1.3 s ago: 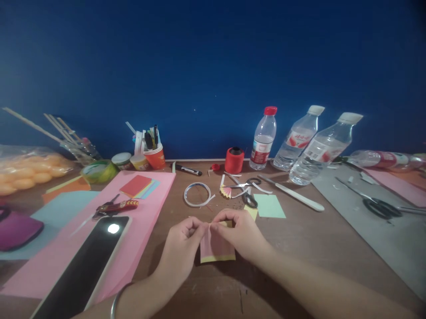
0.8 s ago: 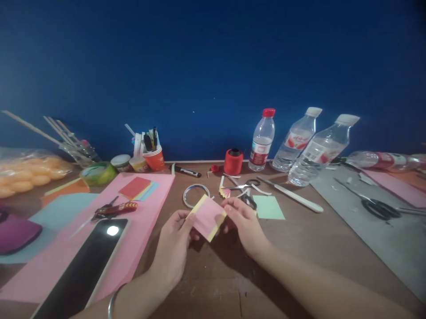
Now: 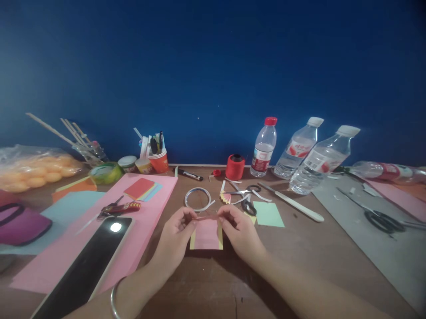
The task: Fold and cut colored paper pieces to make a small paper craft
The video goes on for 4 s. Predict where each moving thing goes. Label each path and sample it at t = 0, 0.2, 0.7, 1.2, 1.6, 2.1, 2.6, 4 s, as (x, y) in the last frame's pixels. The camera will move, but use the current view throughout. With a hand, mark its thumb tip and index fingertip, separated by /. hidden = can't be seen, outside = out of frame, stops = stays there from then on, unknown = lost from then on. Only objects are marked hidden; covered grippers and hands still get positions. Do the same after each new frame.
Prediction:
pink paper with yellow edges: (206, 234) (211, 239) (211, 242) (211, 232) (211, 228) (210, 229) (209, 228) (209, 224)
left hand: (196, 221)/(195, 220) (198, 222)/(197, 225) (204, 229)/(202, 224) (196, 221)/(199, 223) (201, 223)/(202, 216) (200, 220)/(201, 220) (199, 223)/(200, 221) (200, 223)/(200, 223)

